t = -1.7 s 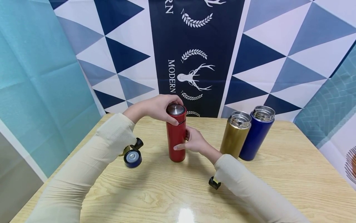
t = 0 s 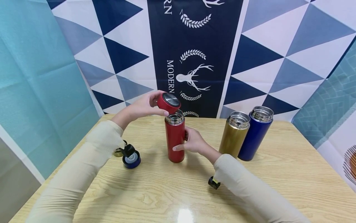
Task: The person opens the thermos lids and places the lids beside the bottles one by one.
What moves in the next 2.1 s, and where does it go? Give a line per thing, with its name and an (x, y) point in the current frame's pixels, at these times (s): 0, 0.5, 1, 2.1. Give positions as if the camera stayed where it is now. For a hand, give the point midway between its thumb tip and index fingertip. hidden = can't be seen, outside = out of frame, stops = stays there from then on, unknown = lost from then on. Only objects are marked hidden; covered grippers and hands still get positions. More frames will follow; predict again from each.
red thermos bottle: (175, 139) (185, 137) (190, 134) (196, 126)
red thermos lid: (170, 103) (148, 109) (143, 129) (140, 141)
left hand: (175, 104) (153, 110) (148, 129) (145, 141)
right hand: (180, 140) (189, 137) (194, 135) (200, 126)

